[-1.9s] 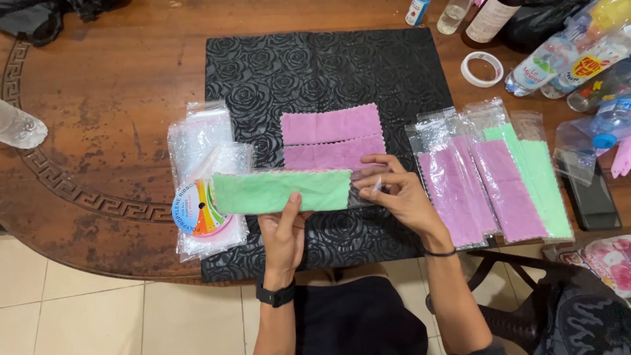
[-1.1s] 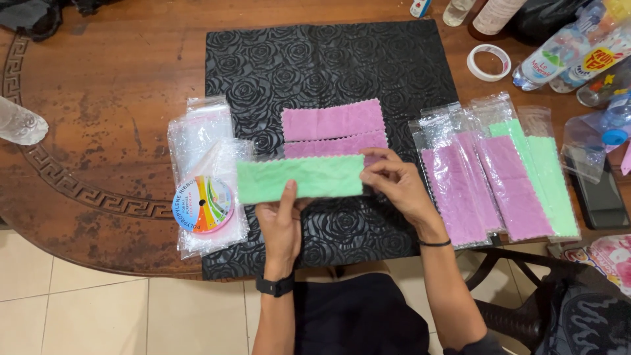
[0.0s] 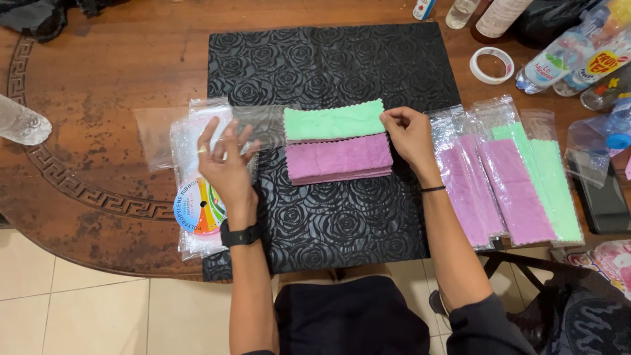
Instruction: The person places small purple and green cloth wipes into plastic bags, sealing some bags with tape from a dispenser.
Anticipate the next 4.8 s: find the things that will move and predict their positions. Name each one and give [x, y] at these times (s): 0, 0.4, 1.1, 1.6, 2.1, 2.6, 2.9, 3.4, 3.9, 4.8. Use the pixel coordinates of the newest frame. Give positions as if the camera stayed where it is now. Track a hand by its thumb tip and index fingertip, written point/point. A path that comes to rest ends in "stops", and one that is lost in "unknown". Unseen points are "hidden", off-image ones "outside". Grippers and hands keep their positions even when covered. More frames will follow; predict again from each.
clear plastic bag: [217, 133] [153, 156] [261, 159] [274, 168] [253, 191] [244, 185] [235, 183] [208, 181] hidden hidden
pink ribbon spool: [203, 205] [203, 205] [203, 205] [203, 205] [204, 207] [191, 206] [185, 204] [190, 211] [201, 211] [207, 212]
left hand: [230, 132]/[215, 120] [163, 150]/[143, 141] [250, 188]/[238, 175] [215, 244]/[218, 238] [209, 225]/[175, 194] [192, 221]/[158, 198] [181, 218]/[153, 198] [193, 227]/[159, 201] [182, 224]/[159, 199] [158, 225]/[149, 218]
right hand: [381, 117]/[382, 115] [328, 145]/[323, 119] [282, 162]/[280, 144] [288, 179]/[282, 167] [242, 180]/[237, 172] [231, 154]/[234, 131] [216, 167]/[217, 143] [199, 164]/[226, 159] [203, 163]/[219, 167] [344, 256]/[333, 256]

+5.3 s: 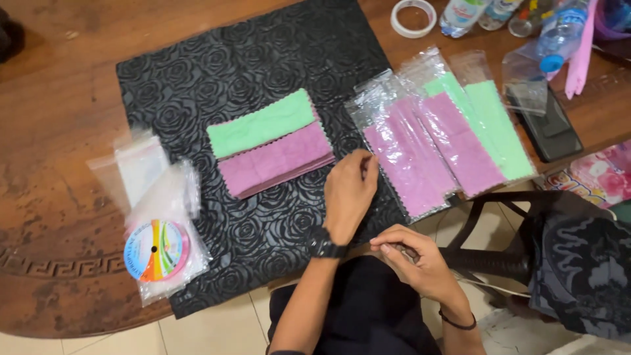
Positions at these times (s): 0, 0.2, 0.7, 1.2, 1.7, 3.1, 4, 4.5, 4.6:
purple cloth wipe: [404, 170] [404, 170] [404, 167] [400, 171] [368, 174] [250, 180] [251, 183] [259, 159] [261, 157]
clear plastic bag: [397, 159] [397, 159] [397, 156] [394, 156] [371, 151] [268, 175] [263, 179] [235, 173] [189, 190]
left hand: [374, 158]/[372, 163] [384, 140]/[359, 126] [377, 137]/[348, 111] [378, 135]/[367, 108] [343, 163]/[320, 136] [264, 190]/[261, 178] [264, 186]/[248, 171] [196, 192]/[181, 181] [187, 195]/[169, 184]
right hand: [383, 246]/[371, 245] [403, 241]/[390, 237] [412, 233]/[399, 230] [439, 161]/[439, 145] [378, 157]/[381, 145] [336, 163]/[329, 156] [305, 165]/[306, 158] [313, 130]/[313, 129] [314, 130]/[315, 129]

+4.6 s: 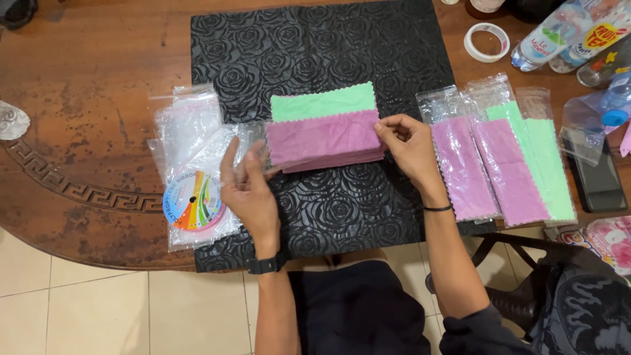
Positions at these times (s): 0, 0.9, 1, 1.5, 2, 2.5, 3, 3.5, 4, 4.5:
pink ribbon spool: [193, 200] [193, 200] [193, 200] [193, 200] [193, 200] [193, 200] [193, 200] [193, 200] [169, 203] [160, 197]
clear plastic bag: [251, 150] [165, 184] [168, 183] [234, 183] [302, 153] [302, 161] [303, 170] [249, 175] [221, 164] [207, 166]
left hand: [254, 153]/[237, 139] [175, 183]/[150, 171] [174, 185]/[152, 174] [221, 193]/[201, 180] [180, 228]/[183, 215] [229, 187]/[207, 143] [206, 143]/[178, 120] [201, 200]/[170, 169] [186, 219]/[156, 189] [175, 204]/[148, 182]
right hand: [377, 124]/[377, 124] [314, 174]/[313, 139] [312, 176]/[312, 141] [268, 170]/[258, 159] [311, 129]/[309, 116] [315, 137]/[312, 124] [314, 146]/[312, 132] [246, 159]/[244, 137] [214, 141]/[220, 111] [198, 150]/[207, 122]

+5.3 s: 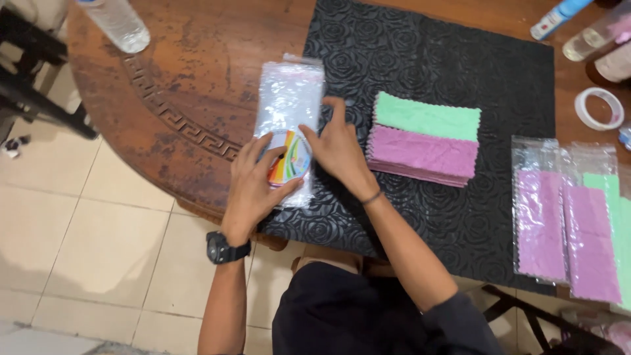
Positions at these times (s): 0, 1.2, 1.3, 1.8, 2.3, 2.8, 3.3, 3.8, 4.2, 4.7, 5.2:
purple cloth wipe: [540, 225] [540, 225] [540, 225] [532, 229] [517, 235] [532, 220] [446, 199] [440, 195] [423, 194] [422, 154] [418, 148]
clear plastic bag: [539, 210] [539, 210] [539, 210] [536, 211] [537, 219] [563, 223] [472, 205] [460, 202] [438, 199] [411, 153] [317, 131]
left hand: [302, 182]/[285, 149] [535, 199]/[524, 171] [528, 199]/[521, 170] [533, 198]/[522, 171] [544, 218]/[538, 179] [551, 286]/[544, 259] [454, 214]/[453, 189] [461, 200]/[461, 171] [455, 198]/[449, 170] [376, 143]/[368, 124] [329, 131]/[317, 111]
right hand: [302, 130]/[325, 104] [563, 317]/[562, 301] [568, 320]/[566, 303] [569, 291]/[568, 273] [542, 228]/[541, 207] [563, 238]/[572, 216] [608, 251]/[623, 236] [518, 230]/[517, 219] [485, 215]/[489, 212] [483, 163]/[481, 163] [481, 160]/[480, 159]

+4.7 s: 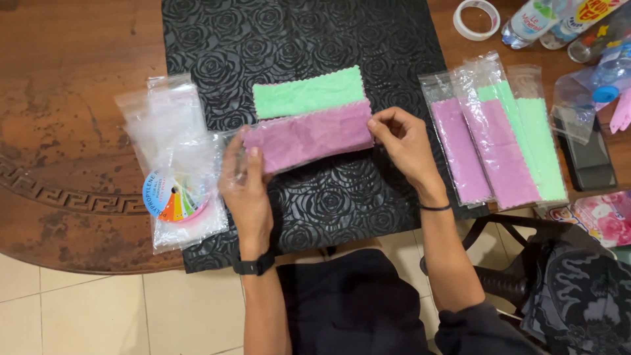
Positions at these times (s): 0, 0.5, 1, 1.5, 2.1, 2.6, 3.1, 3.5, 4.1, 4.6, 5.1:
pink ribbon spool: [175, 192] [175, 192] [175, 192] [175, 192] [175, 192] [174, 198] [160, 184] [138, 176] [143, 187] [166, 190] [173, 190]
clear plastic bag: [286, 144] [174, 162] [123, 199] [153, 195] [274, 170] [249, 221] [227, 196] [200, 181] [172, 170] [174, 164] hidden
left hand: [247, 148]/[235, 130] [194, 155]/[174, 139] [131, 188]/[105, 184] [149, 196]/[129, 190] [279, 214]/[245, 189] [197, 220]/[137, 181] [171, 197]/[122, 170] [127, 183]/[107, 171] [141, 204]/[112, 179] [187, 223]/[124, 175] [186, 213]/[137, 175]
right hand: [370, 122]/[369, 122] [371, 118]/[371, 117] [334, 133]/[331, 104] [292, 169]/[291, 133] [278, 148]/[271, 139] [250, 196]/[241, 187] [223, 181]/[216, 174] [197, 164]/[194, 139] [179, 156]/[177, 142] [188, 158]/[175, 154] [232, 220]/[213, 217]

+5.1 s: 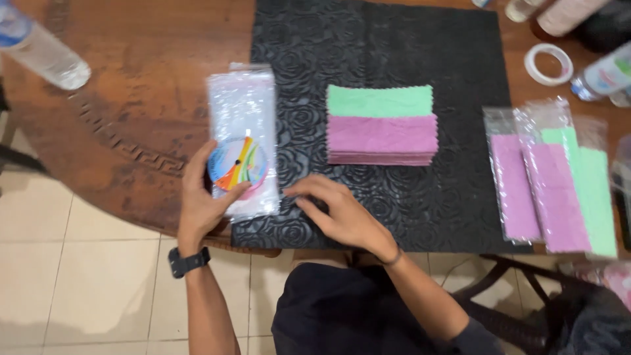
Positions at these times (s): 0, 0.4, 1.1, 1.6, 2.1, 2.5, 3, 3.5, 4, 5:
purple cloth wipe: [515, 187] [515, 187] [515, 187] [505, 183] [498, 184] [481, 186] [476, 180] [386, 173] [335, 175] [371, 182]
clear plastic bag: [512, 175] [512, 175] [512, 175] [503, 167] [502, 165] [496, 171] [499, 178] [414, 172] [351, 176] [318, 182]
left hand: [250, 187]/[215, 142] [177, 167]/[165, 160] [531, 167]/[516, 143] [496, 170]/[497, 136] [497, 170]/[485, 121] [492, 179]/[484, 118] [517, 231]/[523, 210] [396, 182]/[389, 159] [355, 185]/[348, 157] [318, 184]/[306, 171]
right hand: [299, 200]/[283, 193] [437, 253]/[430, 241] [510, 265]/[503, 252] [510, 262]/[502, 250] [527, 242]/[524, 228] [520, 188]/[534, 171] [517, 179]/[517, 171] [476, 186]/[469, 160] [421, 183]/[423, 168] [425, 186]/[428, 184]

